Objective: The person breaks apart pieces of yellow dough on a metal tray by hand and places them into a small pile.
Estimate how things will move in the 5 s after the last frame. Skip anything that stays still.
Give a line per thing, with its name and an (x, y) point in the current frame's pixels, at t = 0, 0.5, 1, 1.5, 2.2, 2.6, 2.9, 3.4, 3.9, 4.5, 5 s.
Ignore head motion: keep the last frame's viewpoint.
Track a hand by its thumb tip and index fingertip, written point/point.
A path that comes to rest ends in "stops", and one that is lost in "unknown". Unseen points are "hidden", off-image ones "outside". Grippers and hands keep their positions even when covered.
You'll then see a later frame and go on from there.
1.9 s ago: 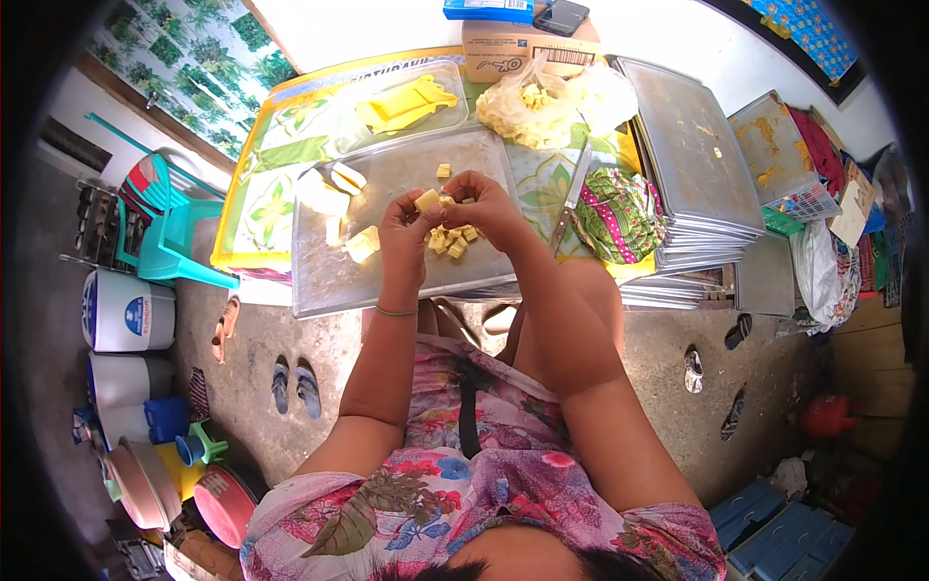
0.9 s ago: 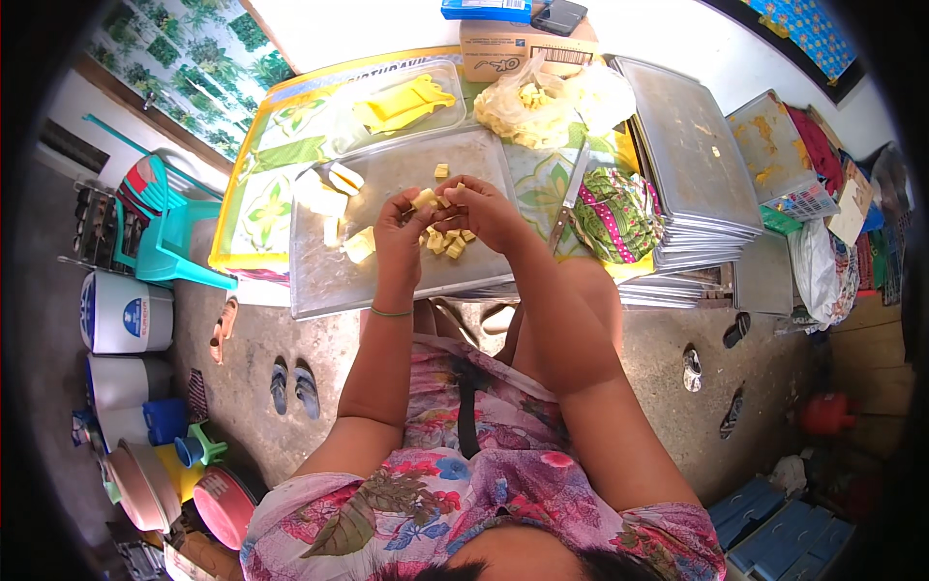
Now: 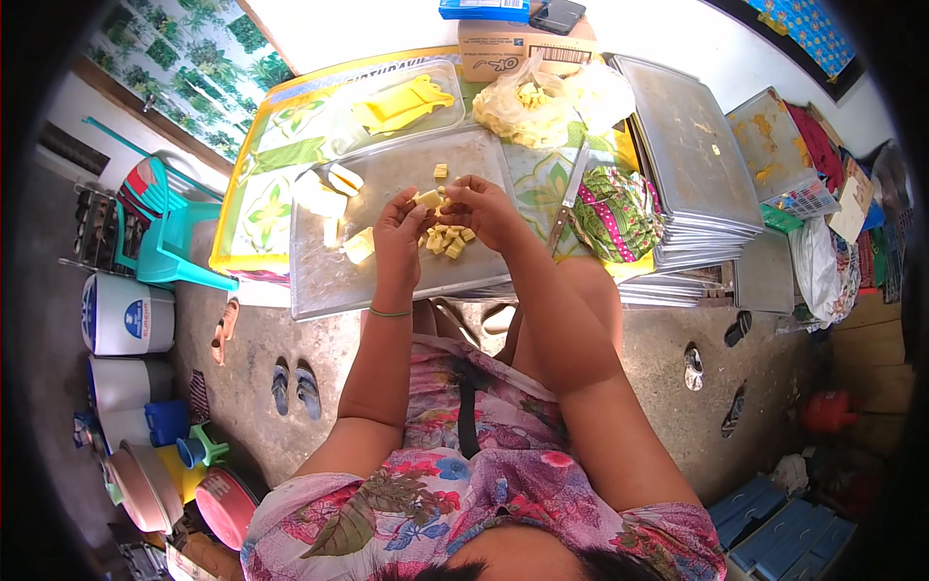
left hand: (419, 204)/(418, 189) (422, 201)/(426, 190) (425, 199)/(425, 190) (425, 201)/(425, 191) (423, 205)/(426, 192) (422, 203)/(424, 194) (424, 205)/(426, 196) (418, 197)/(427, 190) (433, 196)/(430, 188) (435, 200)/(430, 188) (437, 203)/(436, 194)
right hand: (453, 184)/(453, 188) (444, 195)/(444, 186) (444, 196)/(442, 189) (442, 193)/(440, 187) (440, 200)/(441, 189) (438, 197)/(438, 188) (437, 206)/(437, 193) (449, 195)/(442, 184) (440, 197)/(445, 185) (444, 199)/(445, 182) (465, 167)/(460, 165)

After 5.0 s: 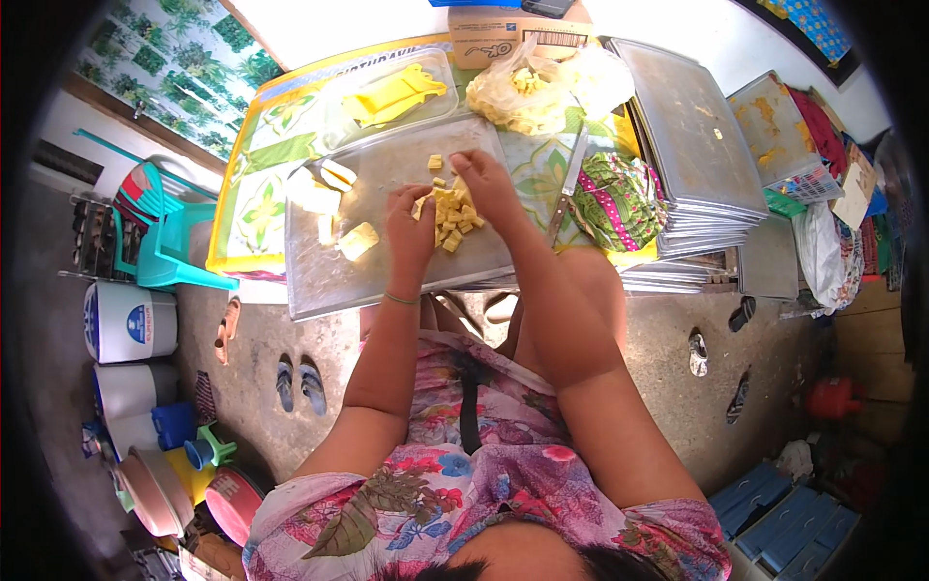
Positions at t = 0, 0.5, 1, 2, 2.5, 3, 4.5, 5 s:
thick yellow dough piece: hidden hidden (448, 161) (438, 173) stops
left hand: (431, 197)/(430, 188) (478, 190)/(459, 173) (457, 164)/(451, 157) (422, 175)/(433, 170) (421, 179)/(426, 174) (424, 179)/(426, 176) (419, 179)/(432, 168) (431, 186)/(432, 168)
right hand: (458, 159)/(454, 156) (505, 139)/(500, 135) (472, 171)/(474, 148) (436, 197)/(433, 153) (460, 162)/(458, 152) (449, 168)/(444, 160) (444, 177)/(434, 154) (450, 173)/(438, 150)

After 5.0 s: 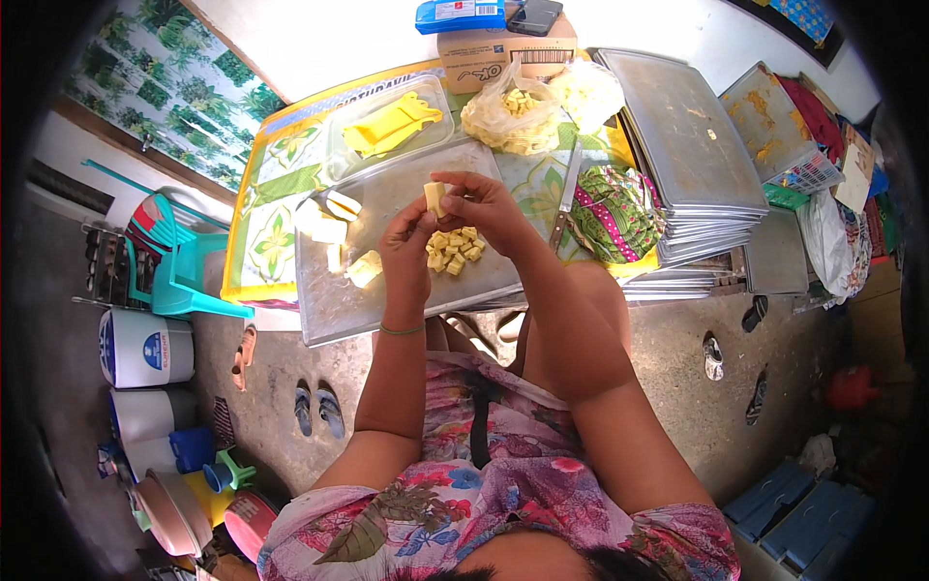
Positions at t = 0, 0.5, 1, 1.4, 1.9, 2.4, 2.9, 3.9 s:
right hand: (448, 198)/(436, 176) (450, 212)/(438, 185) (454, 207)/(446, 182) (455, 192)/(444, 186) (444, 208)/(444, 188) (449, 199)/(439, 190) stops

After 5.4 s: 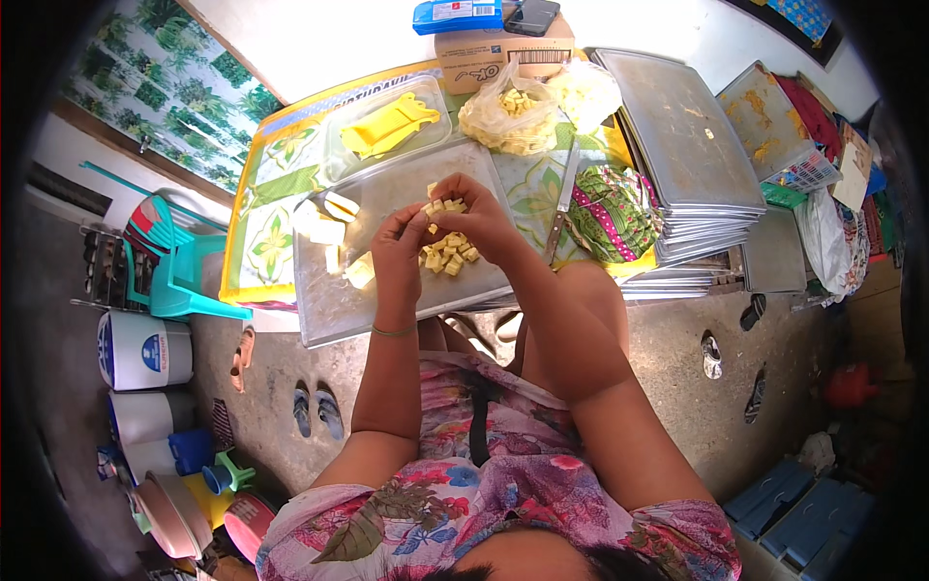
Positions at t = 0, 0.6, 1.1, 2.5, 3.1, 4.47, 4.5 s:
small yellow dough cube: (431, 189) (431, 189) (435, 187) (440, 207) (434, 209) hidden hidden
left hand: (420, 211)/(425, 203) (419, 217)/(420, 211) (436, 184)/(431, 175) (427, 205)/(438, 204) (435, 212)/(435, 205) (416, 211)/(407, 211) (415, 212)/(405, 211)
right hand: (435, 215)/(437, 195) (455, 203)/(454, 198) (466, 207)/(455, 196) (439, 211)/(445, 187) (440, 210)/(444, 191) (446, 203)/(448, 197) (446, 205)/(448, 198)

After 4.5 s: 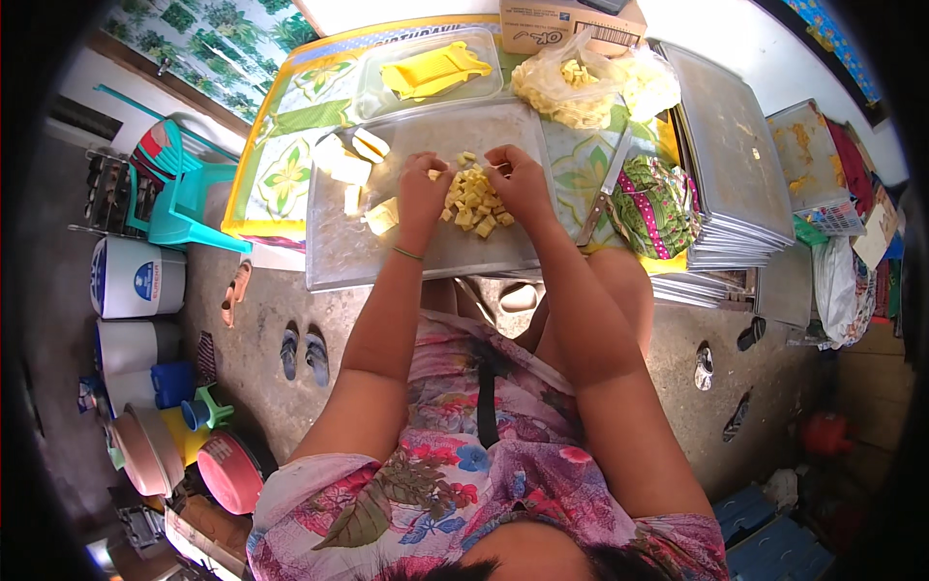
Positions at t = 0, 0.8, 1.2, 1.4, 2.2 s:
wide yellow dough slab: (351, 170) (365, 169) (441, 177) (443, 178) (446, 184)
left hand: (451, 164)/(440, 161) (371, 163)/(355, 156) (434, 169)/(429, 155) (433, 168)/(431, 157) (436, 177)/(432, 164)
right hand: (487, 162)/(489, 156) (483, 164)/(486, 155) (459, 181)/(456, 160) (466, 178)/(459, 159) (469, 168)/(459, 165)

